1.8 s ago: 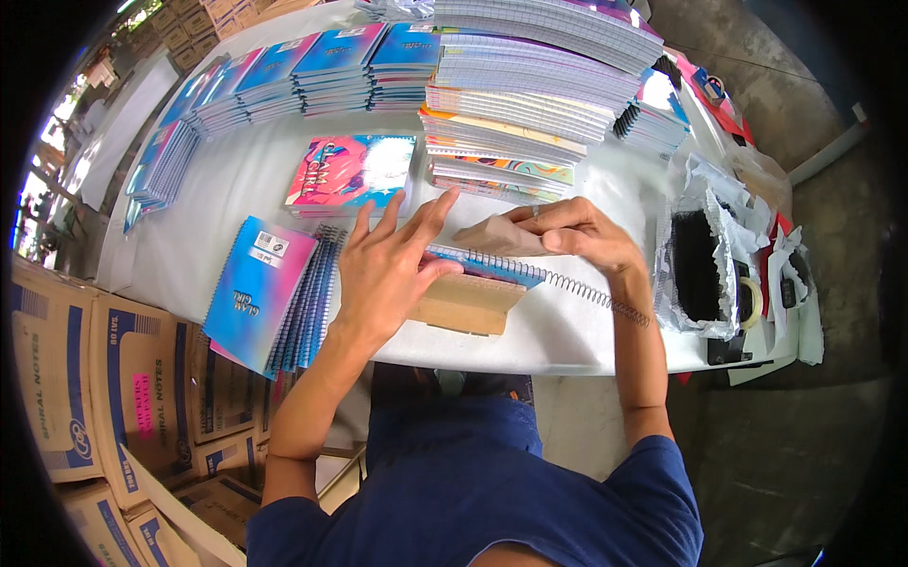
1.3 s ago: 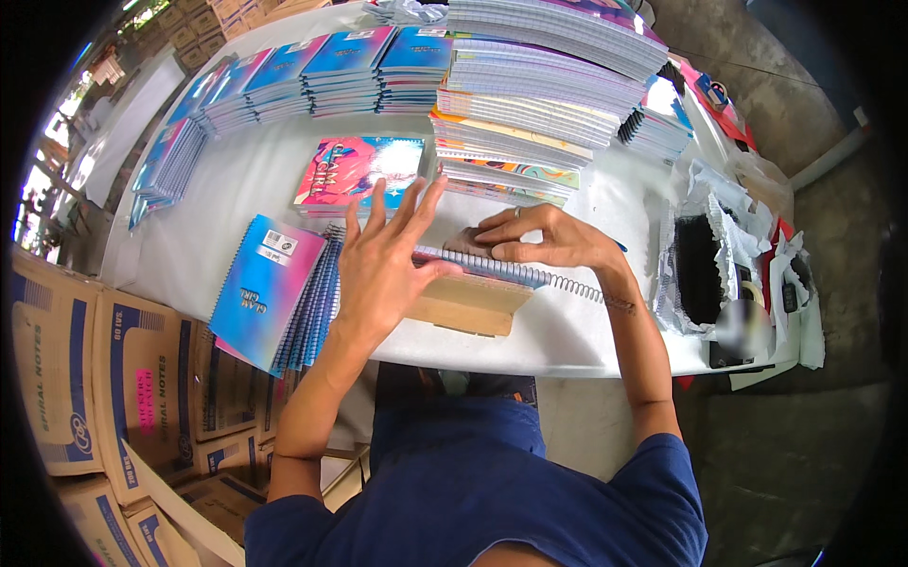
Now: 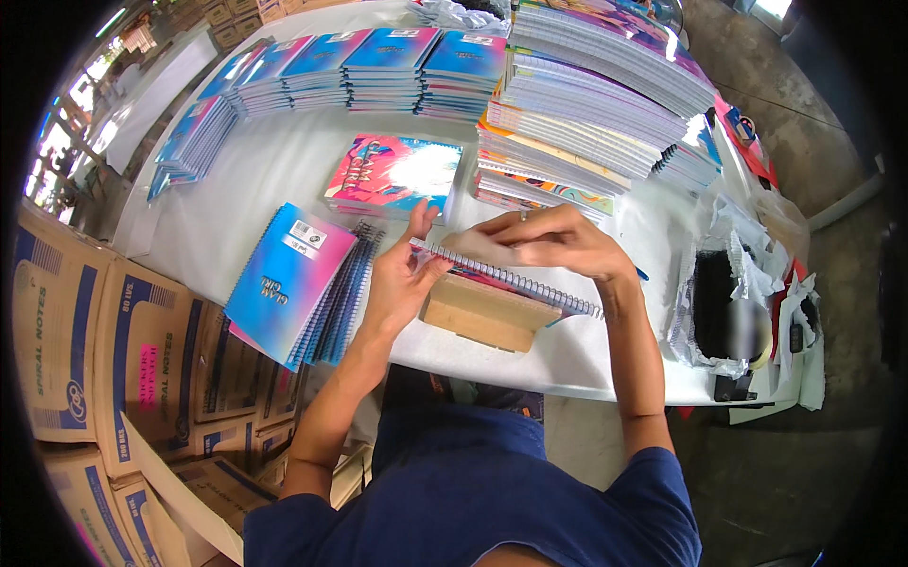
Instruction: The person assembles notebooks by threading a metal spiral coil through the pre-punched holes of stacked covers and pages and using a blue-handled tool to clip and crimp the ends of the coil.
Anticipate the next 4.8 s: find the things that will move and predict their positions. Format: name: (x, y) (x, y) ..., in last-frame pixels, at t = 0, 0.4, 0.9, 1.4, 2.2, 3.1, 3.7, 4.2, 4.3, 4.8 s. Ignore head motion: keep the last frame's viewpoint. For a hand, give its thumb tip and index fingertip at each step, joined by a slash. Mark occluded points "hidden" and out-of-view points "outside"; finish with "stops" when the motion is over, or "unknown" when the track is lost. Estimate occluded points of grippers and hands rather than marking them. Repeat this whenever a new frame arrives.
blue and pink notebook: (499, 281) (504, 282) (468, 236) (477, 252) (369, 226) (293, 279) (285, 278) stops
blue and pink notebook: (394, 173) (394, 173) (394, 173) (394, 173) (394, 173) (390, 171) (474, 253) (505, 281) (501, 286) (497, 284)
brown rubbing pad: (482, 247) (503, 234) (694, 254) (694, 259) (694, 259) (694, 259) (694, 259) (694, 259) (694, 259) (672, 246)
blue-handled pliers: (640, 272) (640, 272) (640, 272) (583, 355) (618, 272) hidden hidden (635, 278) stops
metal spiral coil: (508, 276) (514, 274) (487, 198) (535, 275) (361, 194) (258, 245) (253, 255) stops
left hand: (450, 260)/(422, 200) (449, 257)/(432, 197) (389, 187)/(408, 139) (513, 332)/(531, 282) (341, 259)/(319, 193) (259, 293)/(243, 259) (382, 225)/(373, 154) (457, 274)/(442, 205) (462, 294)/(431, 216) (412, 268)/(375, 211)
right hand: (523, 250)/(498, 237) (537, 252)/(519, 235) (643, 266)/(655, 244) (564, 359)/(576, 325) (623, 284)/(621, 269) (437, 194)/(455, 206) (581, 284)/(578, 276) (551, 330)/(564, 293) (539, 339)/(558, 287) (675, 262)/(681, 248)

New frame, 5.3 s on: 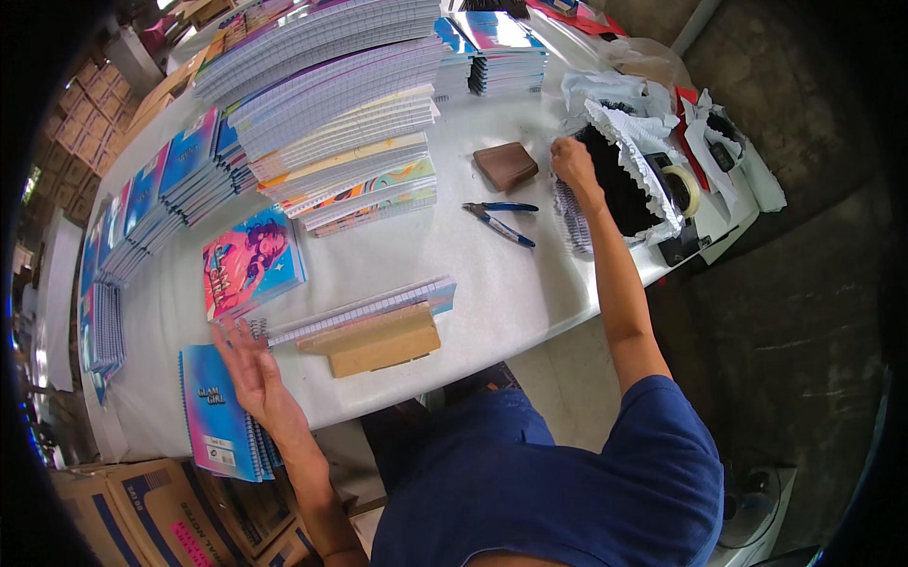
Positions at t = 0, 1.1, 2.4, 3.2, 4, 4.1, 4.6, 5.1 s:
metal spiral coil: (567, 198) (503, 229) (475, 263) (451, 250) (478, 248) (492, 236) (460, 247) (455, 248)
metal spiral coil: hidden hidden hidden (474, 262) (500, 199) (504, 191) (520, 150) (509, 145)
left hand: (258, 351)/(214, 328) (443, 291)/(428, 229) (436, 282)/(423, 228) (432, 277)/(407, 232) (488, 274)/(470, 186) (514, 243)/(480, 146) (496, 193)/(480, 140) (509, 177)/(487, 148)
right hand: (547, 154)/(555, 149) (488, 238)/(473, 222) (461, 281)/(449, 261) (499, 211)/(464, 197) (497, 193)/(487, 189) (506, 180)/(497, 175) (546, 141)/(547, 141) (575, 155)/(567, 146)

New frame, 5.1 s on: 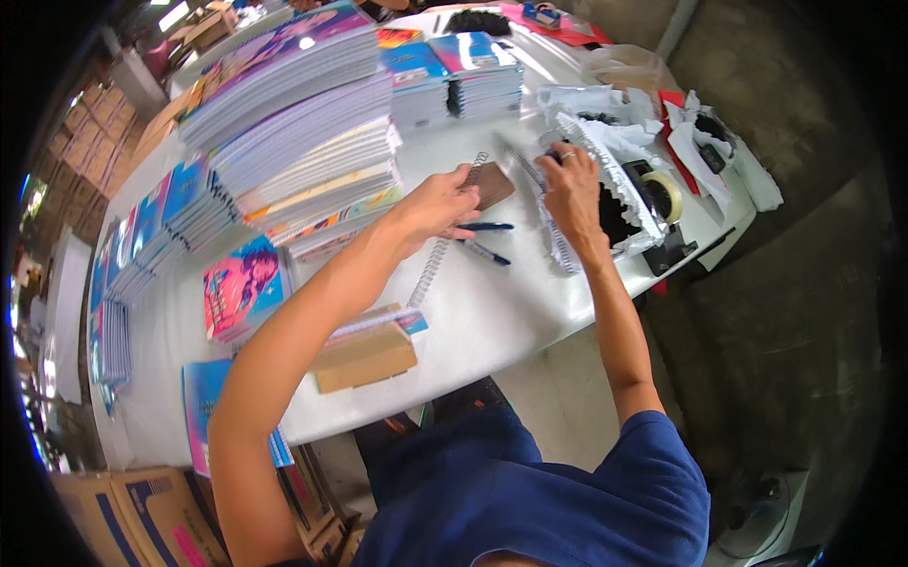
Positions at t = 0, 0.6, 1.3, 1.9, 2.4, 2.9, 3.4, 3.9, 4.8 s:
blue and pink notebook: (366, 323) (348, 338) (338, 341) (337, 340) (335, 334) (337, 333) (343, 333) (340, 333) (356, 328)
brown rubbing pad: (488, 186) (488, 186) (488, 186) (477, 186) (401, 279) (395, 272) (363, 292) (320, 313) (282, 327)
metal spiral coil: (430, 269) (440, 297) (461, 326) (477, 302) (452, 296) (439, 301) (412, 308) (382, 315) (343, 322)
left hand: (477, 198)/(460, 170) (432, 285)/(402, 215) (424, 329)/(408, 279) (433, 328)/(422, 263) (398, 327)/(356, 250) (381, 329)/(336, 253) (358, 331)/(307, 261) (336, 339)/(278, 273) (308, 336)/(236, 303)
right hand: (548, 170)/(539, 162) (448, 307)/(435, 291) (458, 272)/(441, 268) (488, 210)/(485, 170) (450, 260)/(420, 267) (459, 229)/(409, 257) (393, 282)/(384, 289) (355, 280)/(352, 294) (327, 301)/(332, 308)

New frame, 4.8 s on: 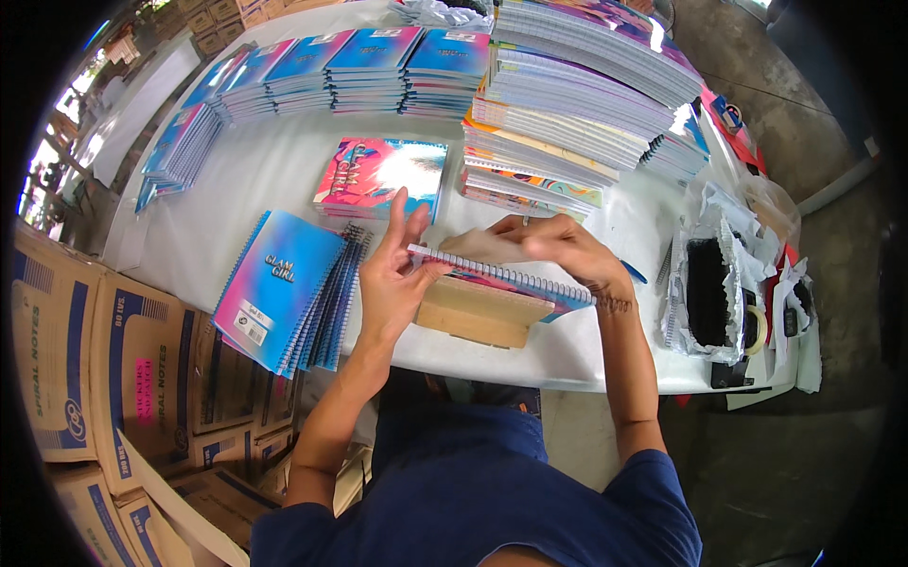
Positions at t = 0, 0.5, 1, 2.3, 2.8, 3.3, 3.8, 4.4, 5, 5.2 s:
blue and pink notebook: (497, 285) (499, 284) (464, 240) (470, 261) (308, 206) (295, 252) (272, 274) stops
brown rubbing pad: (482, 247) (525, 251) (639, 235) stops
blue-handled pliers: (633, 272) (633, 272) (633, 272) (543, 369) (590, 254) (601, 257) stops
metal spiral coil: (514, 276) (511, 275) (475, 225) (528, 281) (316, 179) (189, 223) (243, 249) stops
left hand: (453, 264)/(399, 189) (446, 261)/(432, 203) (390, 271)/(405, 202) (508, 326)/(531, 284) (225, 261)/(239, 187) (193, 213)/(230, 163) (357, 220)/(356, 165) (400, 213)/(405, 179) (407, 206)/(409, 186) (407, 208)/(413, 192)
right hand: (521, 250)/(503, 256) (548, 253)/(539, 253) (608, 263)/(623, 244) (546, 366)/(530, 355) (595, 255)/(601, 231) (321, 300)/(294, 234) (346, 364)/(332, 314) (422, 172)/(420, 197) (424, 163)/(425, 213) (406, 173)/(406, 197)

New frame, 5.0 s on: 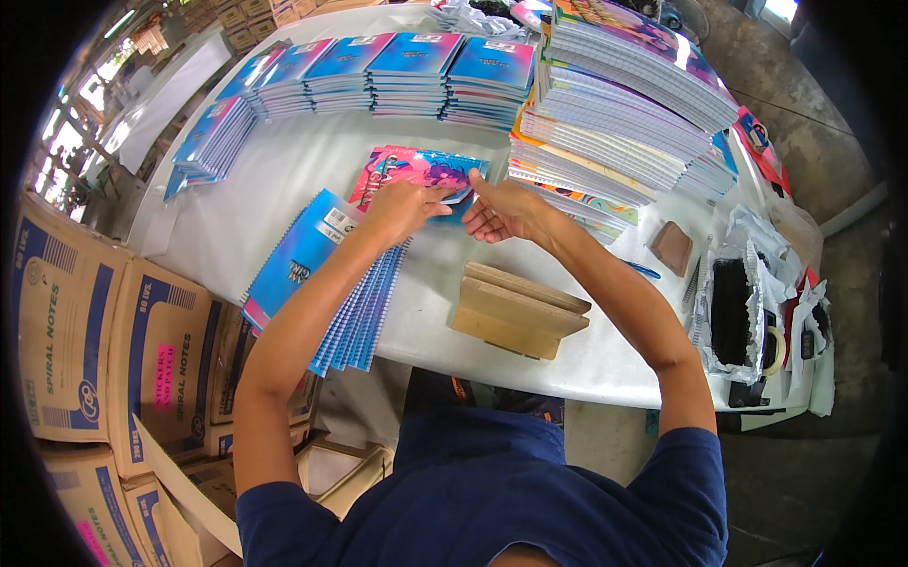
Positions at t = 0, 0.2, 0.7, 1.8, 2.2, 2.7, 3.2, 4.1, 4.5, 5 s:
blue and pink notebook: (420, 179) (422, 175) (427, 142) (524, 290) (519, 288) (546, 291) (538, 292) (542, 292) (538, 290) (536, 288)
brown rubbing pad: (671, 248) (671, 248) (671, 248) (671, 248) (671, 248) (671, 248) (671, 248) (669, 235) (626, 310) (605, 297)
metal spiral coil: hidden hidden hidden hidden (690, 309) (651, 315) (628, 322) (641, 343) (642, 337) (626, 323)
left hand: (448, 212)/(451, 192) (448, 213)/(454, 198) (380, 140)/(367, 117) (478, 306)/(435, 210) (432, 263)/(390, 202) (596, 321)/(616, 261) (596, 320)/(610, 279) (599, 337)/(637, 266) (583, 322)/(616, 235) (568, 317)/(589, 222)
right hand: (467, 170)/(466, 220) (449, 179)/(446, 203) (544, 220)/(535, 198) (585, 337)/(587, 291) (698, 272)/(704, 271) (637, 313)/(637, 297) (623, 323)/(620, 311) (664, 250)/(664, 227) (650, 330)/(617, 303) (624, 309)/(592, 286)

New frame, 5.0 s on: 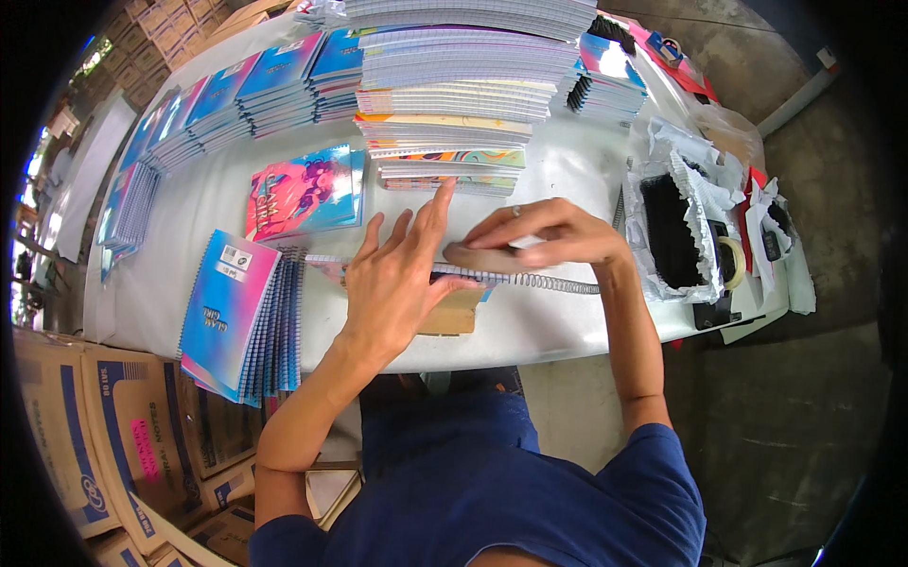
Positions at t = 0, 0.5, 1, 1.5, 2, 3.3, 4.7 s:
blue and pink notebook: (400, 272) (405, 275) (396, 271) (403, 273) (414, 270) (383, 261) (356, 250)
brown rubbing pad: (487, 258) (448, 250) (412, 237) (391, 232) (391, 223) (612, 216) (612, 216)
blue-handled pliers: hidden hidden hidden hidden hidden (537, 216) (452, 318)
metal spiral coil: (525, 279) (514, 275) (480, 267) (448, 260) (432, 260) (446, 274) (414, 239)
left hand: (466, 287)/(445, 183) (443, 286)/(423, 179) (403, 278)/(368, 179) (383, 272)/(308, 178) (365, 267)/(287, 200) (430, 335)/(431, 266) (393, 283)/(392, 226)
right hand: (514, 265)/(477, 249) (504, 245)/(466, 235) (434, 245)/(427, 233) (410, 235)/(401, 225) (400, 228)/(391, 224) (538, 235)/(536, 207) (443, 335)/(432, 300)

